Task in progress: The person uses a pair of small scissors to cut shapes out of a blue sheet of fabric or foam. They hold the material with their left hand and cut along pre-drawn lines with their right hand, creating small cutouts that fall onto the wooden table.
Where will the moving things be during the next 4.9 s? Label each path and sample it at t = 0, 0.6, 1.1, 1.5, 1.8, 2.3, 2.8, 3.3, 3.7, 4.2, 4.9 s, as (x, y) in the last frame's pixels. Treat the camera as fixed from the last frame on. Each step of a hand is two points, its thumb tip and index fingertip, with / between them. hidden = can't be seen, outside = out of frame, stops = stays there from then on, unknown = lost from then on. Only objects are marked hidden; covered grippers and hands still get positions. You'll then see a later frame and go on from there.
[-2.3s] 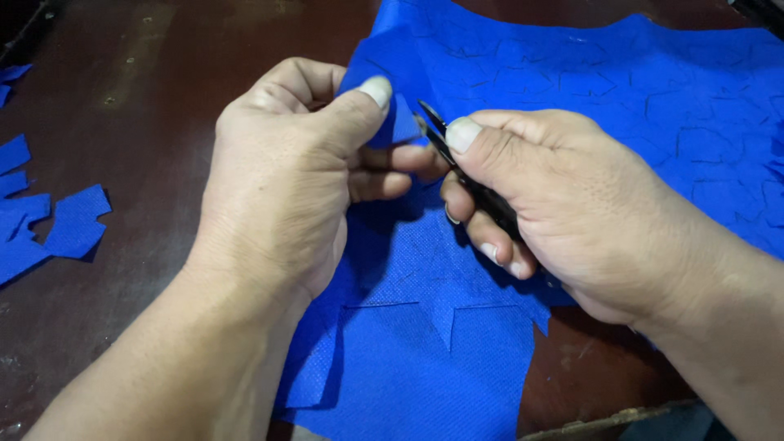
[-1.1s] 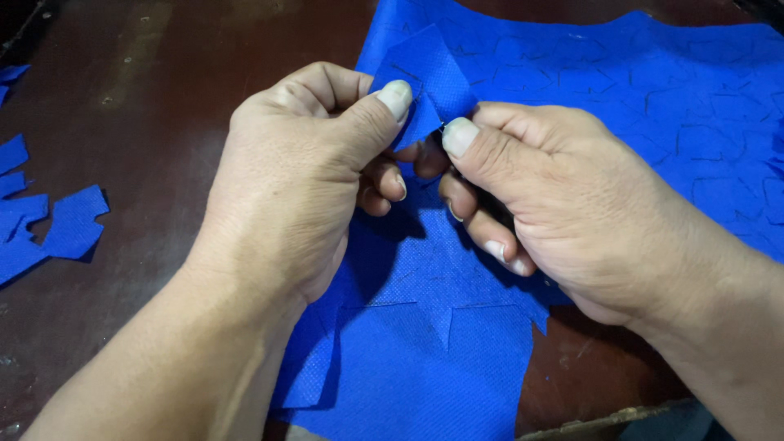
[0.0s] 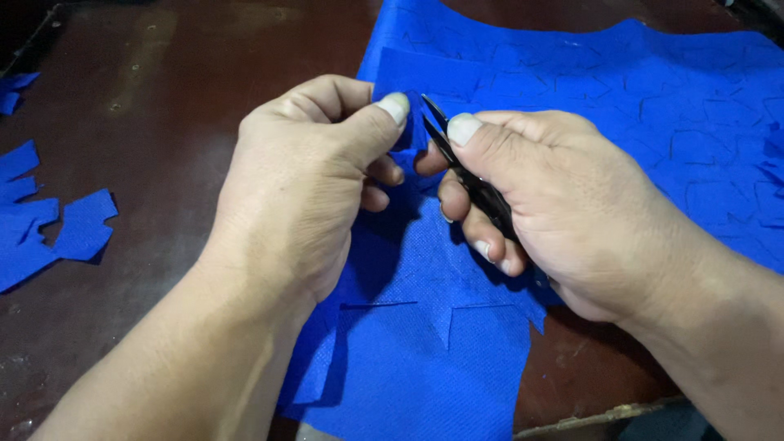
black thread snips: (478, 186) (478, 194) (523, 156) (514, 157) (504, 180) (476, 198) stops
small notched blue fabric cutout: (414, 108) (418, 112) (431, 131) (429, 138) (405, 127) (400, 131) (392, 131) (396, 130) (409, 135) (418, 132) (420, 142)
left hand: (404, 97)/(400, 120) (415, 106)/(405, 124) (409, 139)/(418, 138) (413, 109)/(412, 127) (377, 88)/(391, 114) (387, 99)/(379, 92) (377, 96)/(366, 91) (379, 94)/(371, 96) (402, 106)/(392, 109) (407, 110)/(387, 104) (415, 125)/(407, 121)
right hand: (455, 118)/(422, 166) (449, 122)/(442, 178) (466, 101)/(474, 119) (453, 120)/(477, 134) (499, 99)/(438, 130) (452, 138)/(416, 183) (440, 135)/(415, 187) (442, 140)/(423, 190) (439, 135)/(434, 187) (446, 126)/(457, 193) (444, 129)/(456, 189)

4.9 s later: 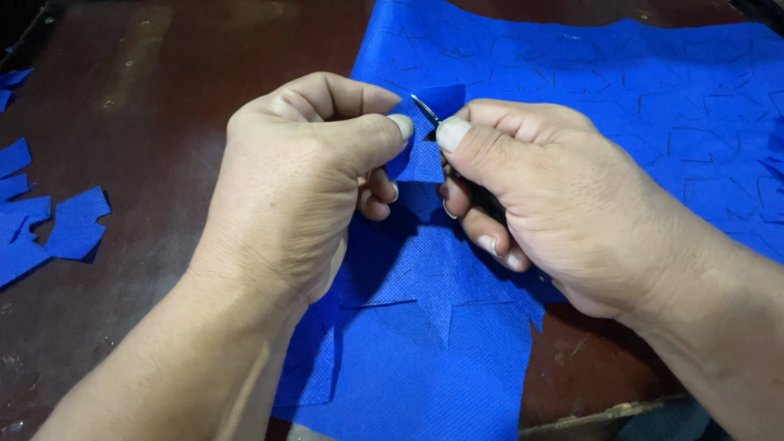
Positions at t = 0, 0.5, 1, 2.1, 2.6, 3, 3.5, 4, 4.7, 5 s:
black thread snips: (478, 194) (477, 195) (484, 174) (361, 43) (359, 38) (357, 34) (359, 31) (378, 25) (554, 175) (483, 180)
large blue fabric sheet: (545, 93) (545, 93) (545, 93) (545, 93) (545, 93) (545, 93) (545, 93) (545, 93) (595, 108) (626, 107)
small notched blue fabric cutout: (416, 137) (413, 141) (395, 123) hidden hidden hidden hidden hidden (267, 70) (263, 78)
left hand: (411, 120)/(402, 116) (408, 116)/(401, 122) (374, 104)/(378, 94) (297, 80)/(291, 98) (545, 215)/(539, 179) (519, 178)/(521, 132) (519, 194)/(532, 99) (482, 190)/(509, 23) (312, 94)/(293, 122) (315, 102)/(293, 127)
right hand: (441, 124)/(453, 185) (439, 124)/(451, 191) (460, 100)/(435, 142) (355, 58)/(393, 52) (355, 47)/(391, 47) (356, 49)/(378, 45) (359, 46)/(382, 43) (431, 144)/(411, 143) (509, 201)/(519, 170) (447, 231)/(448, 136)

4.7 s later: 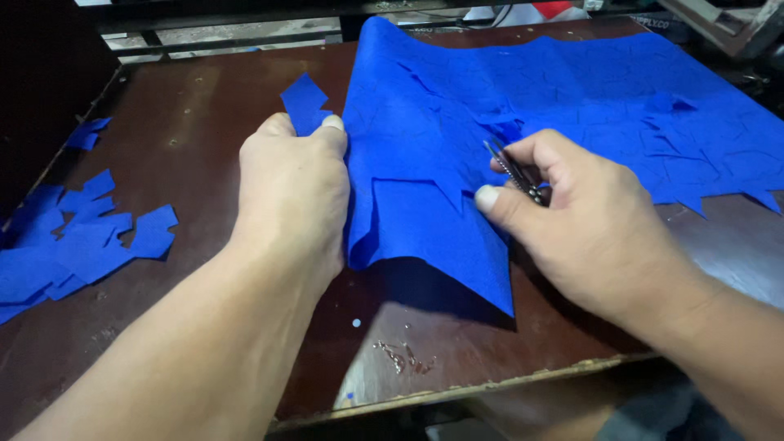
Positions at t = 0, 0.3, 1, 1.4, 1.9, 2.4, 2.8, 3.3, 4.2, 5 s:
black thread snips: (519, 175) (462, 177) (510, 104) (560, 59) (575, 126) (511, 242) (503, 248) (500, 249) (492, 246) (489, 245)
large blue fabric sheet: (539, 123) (547, 118) (498, 132) (504, 100) (565, 98) (505, 114) (499, 118) (500, 114) (490, 120) (485, 118)
small notched blue fabric cutout: (306, 107) (303, 112) (166, 184) (179, 203) stops
left hand: (335, 123)/(323, 142) (338, 128)/(323, 146) (159, 205)/(171, 186) (291, 111)/(454, 160) (414, 130)/(412, 129) (377, 151)/(376, 169) (382, 157)/(388, 193) (384, 158)/(400, 197) (395, 173)/(388, 223) (405, 177)/(406, 225)
right hand: (485, 195)/(494, 174) (438, 217)/(435, 147) (488, 132)/(480, 92) (530, 90)/(534, 40) (579, 143)/(550, 134) (478, 179)/(449, 231) (475, 185)/(452, 222) (470, 186)/(461, 222) (465, 180)/(462, 216) (461, 180)/(465, 221)

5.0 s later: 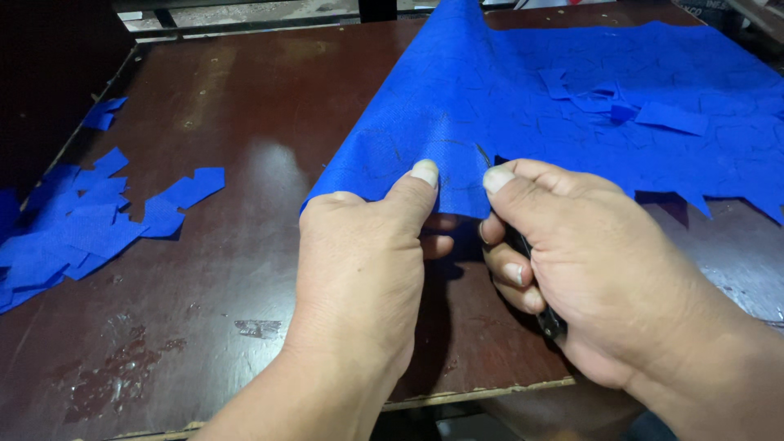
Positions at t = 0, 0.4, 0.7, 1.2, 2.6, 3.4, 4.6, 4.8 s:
black thread snips: (518, 243) (593, 181) (589, 91) (550, 177) (522, 158) (522, 159) (514, 148) (508, 149)
large blue fabric sheet: (527, 104) (485, 100) (479, 114) (466, 100) (450, 102) (448, 99) (428, 101) (427, 98)
left hand: (431, 167)/(432, 219) (409, 168)/(411, 201) (402, 169)/(410, 201) (384, 166)/(422, 189) (424, 192)/(428, 219) (429, 188)/(433, 225) (416, 183)/(421, 209) (419, 181)/(414, 215)
right hand: (490, 172)/(494, 216) (549, 131)/(502, 165) (543, 49)/(505, 121) (497, 156)/(490, 214) (459, 147)/(477, 196) (454, 145)/(515, 187) (448, 141)/(497, 178) (439, 140)/(495, 183)

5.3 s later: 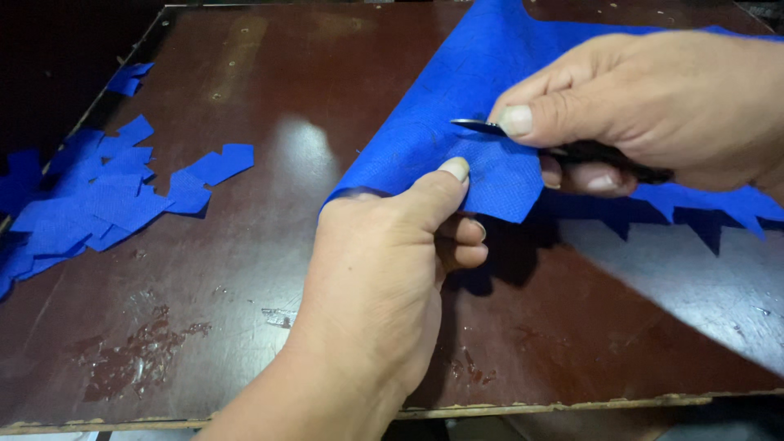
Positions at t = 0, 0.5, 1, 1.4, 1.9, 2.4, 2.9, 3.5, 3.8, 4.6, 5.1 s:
black thread snips: (566, 147) (577, 165) (572, 171) (634, 166) (685, 294) (683, 251) outside (605, 81) (705, 248) (639, 279) (637, 263)
large blue fabric sheet: (514, 67) (526, 80) (526, 77) (556, 78) (695, 110) (752, 114) (634, 104) (538, 86) (644, 85) (648, 100) (648, 98)
left hand: (463, 164)/(466, 179) (454, 168)/(463, 184) (463, 165)/(475, 192) (447, 149)/(463, 185) (578, 136)/(581, 169) (623, 140)/(647, 199) (530, 130)/(545, 122) (497, 168)/(523, 162) (588, 144)/(618, 146) (602, 158)/(643, 175) (603, 154)/(650, 180)
right hand: (490, 127)/(555, 179) (516, 139)/(561, 193) (487, 144)/(554, 183) (546, 151)/(615, 185) (658, 175)/(599, 208) (693, 200)/(619, 225) outside (619, 103)/(592, 81) (600, 248)/(574, 200) (581, 245)/(569, 210) (571, 216)/(564, 192)

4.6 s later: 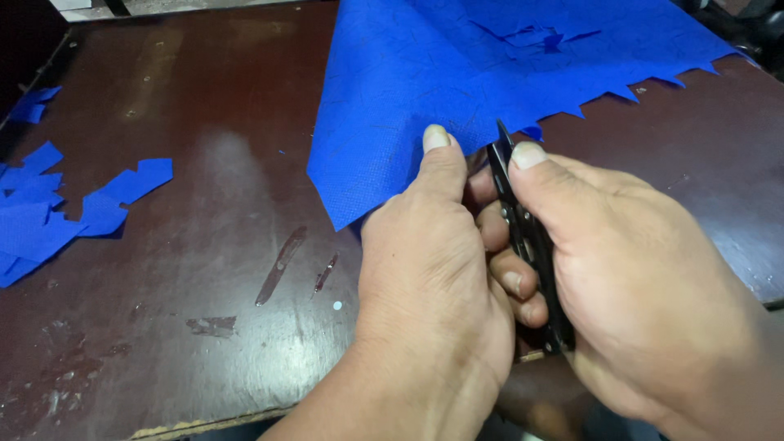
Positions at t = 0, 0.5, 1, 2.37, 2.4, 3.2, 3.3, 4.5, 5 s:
black thread snips: (529, 235) (524, 220) (523, 219) (522, 220) (522, 220) (528, 211) (528, 212) (536, 207) (539, 210)
left hand: (474, 126)/(515, 138) (473, 122)/(519, 141) (468, 126)/(520, 150) (454, 141)/(517, 180) (453, 141)/(516, 180) (439, 131)/(513, 178) (438, 131)/(514, 182) (439, 139)/(512, 193) (439, 139)/(522, 194)
right hand: (473, 210)/(466, 180) (459, 184)/(457, 163) (463, 173)/(463, 162) (493, 153)/(490, 167) (495, 153)/(490, 167) (491, 135)/(483, 163) (499, 136)/(488, 164) (503, 118)/(491, 155) (508, 112)/(501, 152)

